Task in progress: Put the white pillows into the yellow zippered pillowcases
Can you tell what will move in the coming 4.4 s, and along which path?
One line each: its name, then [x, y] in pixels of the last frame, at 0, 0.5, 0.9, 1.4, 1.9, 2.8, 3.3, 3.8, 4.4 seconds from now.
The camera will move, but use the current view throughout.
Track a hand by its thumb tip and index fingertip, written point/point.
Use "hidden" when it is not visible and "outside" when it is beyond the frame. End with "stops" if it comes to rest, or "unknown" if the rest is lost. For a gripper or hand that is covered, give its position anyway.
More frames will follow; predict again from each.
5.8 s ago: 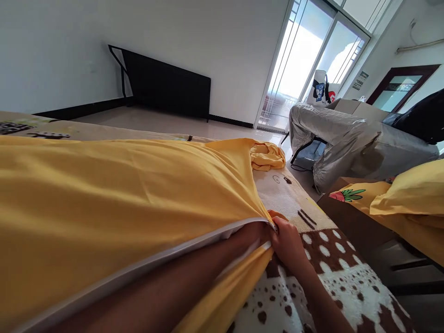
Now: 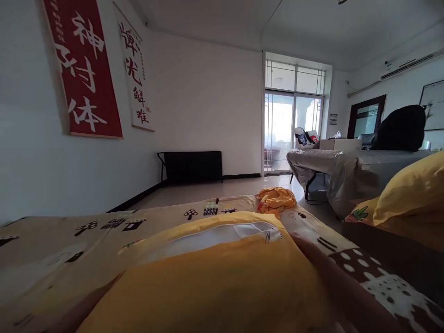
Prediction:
yellow zippered pillowcase: hidden [224, 259] [231, 271] [228, 260] [235, 287] [239, 289] [238, 289] [228, 288] [233, 273]
white pillow: hidden [225, 236] [228, 248] [234, 235] [232, 244] [241, 242] hidden hidden [232, 233]

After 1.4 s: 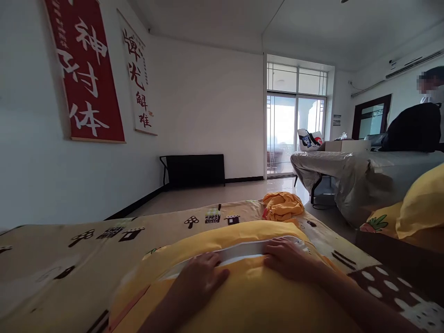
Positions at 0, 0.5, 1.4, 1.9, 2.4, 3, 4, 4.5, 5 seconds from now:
yellow zippered pillowcase: [232, 282] [241, 316] [248, 330] [246, 320] [234, 323] [238, 294] [224, 249] [219, 232] [219, 226]
white pillow: [239, 251] [237, 261] [248, 264] hidden hidden [237, 245] hidden hidden hidden
left hand: [226, 269]/[224, 270] [185, 277]/[175, 302] [209, 304]/[205, 314] [218, 268]/[210, 283] [168, 257]/[159, 250] [196, 252]/[186, 273] unknown
right hand: [266, 259]/[267, 263] [284, 259]/[290, 268] [296, 286]/[300, 283] [278, 262]/[285, 269] [299, 236]/[300, 234] [280, 239]/[288, 252] unknown

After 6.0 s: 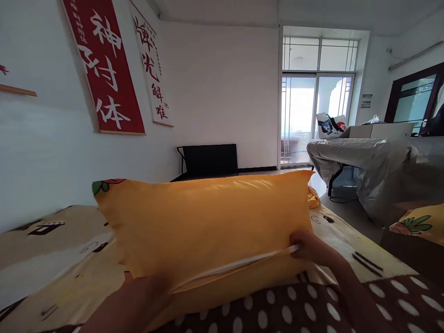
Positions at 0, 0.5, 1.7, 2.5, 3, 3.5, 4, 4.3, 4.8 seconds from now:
yellow zippered pillowcase: [212, 236] [205, 236] [201, 230] [216, 227] [218, 227] [217, 227] [223, 225] [224, 225] [228, 225]
white pillow: [225, 269] [218, 273] [239, 273] [239, 255] [236, 250] [236, 253] [236, 249] [237, 249] [240, 247]
left hand: [169, 291]/[157, 306] [289, 258]/[288, 248] [307, 312]/[310, 309] [313, 249]/[313, 255] [309, 246]/[312, 253] [307, 251]/[309, 251] [304, 247]/[305, 250] stops

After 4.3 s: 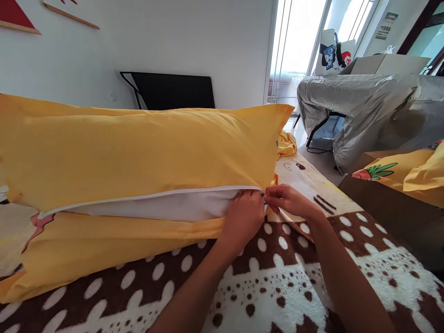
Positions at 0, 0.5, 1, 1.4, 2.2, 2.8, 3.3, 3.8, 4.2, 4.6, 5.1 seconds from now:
white pillow: [170, 205] [170, 204] [169, 200] [167, 201] [164, 200] [168, 200] [165, 202] [162, 199] [168, 204] [166, 205] [160, 199]
left hand: [260, 198]/[261, 203] [261, 201]/[256, 205] [258, 200]/[255, 205] [259, 196]/[260, 208] [254, 194]/[256, 202] [252, 202]/[248, 211] [243, 209]/[243, 217] [239, 194]/[244, 192] [266, 200]/[265, 204] [260, 197]/[262, 203] [248, 195]/[250, 203]
right hand: [264, 200]/[273, 208] [269, 201]/[278, 207] [263, 198]/[267, 201] [263, 198]/[267, 203] [262, 192]/[259, 196] [263, 191]/[258, 190] [267, 190]/[263, 191] [267, 188]/[266, 187] [269, 194]/[264, 193] [270, 195]/[262, 197] [273, 190]/[269, 190]

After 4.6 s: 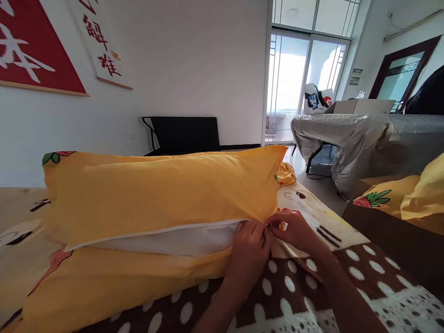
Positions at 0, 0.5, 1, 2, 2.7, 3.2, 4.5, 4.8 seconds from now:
yellow zippered pillowcase: [160, 216] [158, 214] [160, 214] [163, 212] [155, 218] [157, 224] [160, 230] [163, 228]
white pillow: [177, 240] [172, 235] [175, 236] [160, 236] [158, 253] [159, 266] [141, 287] [147, 282]
left hand: [264, 230]/[266, 237] [252, 228]/[254, 236] [250, 231]/[252, 237] [229, 228]/[227, 240] [235, 245]/[229, 258] [214, 275]/[218, 282] [210, 293]/[220, 277] [214, 292]/[218, 282]
right hand: [273, 227]/[265, 229] [275, 222]/[271, 222] [258, 227]/[249, 220] [259, 223]/[257, 229] [242, 243]/[241, 247] [248, 249]/[250, 253] [250, 256]/[252, 259] [248, 255]/[251, 259]

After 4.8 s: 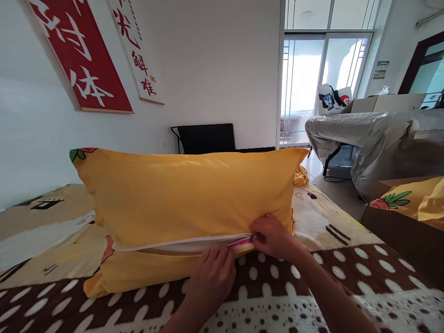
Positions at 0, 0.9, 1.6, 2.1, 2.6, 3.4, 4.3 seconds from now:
left hand: [229, 262]/[233, 256] [246, 240]/[248, 247] [194, 249]/[196, 254] [159, 259]/[163, 266] [143, 279]/[153, 276] [148, 272]/[151, 276] [110, 271]/[112, 277]
right hand: [257, 239]/[259, 241] [256, 241]/[259, 242] [260, 240]/[258, 241] [255, 239]/[252, 241] [171, 273]/[164, 275] [173, 265]/[173, 270] [178, 262]/[177, 267]

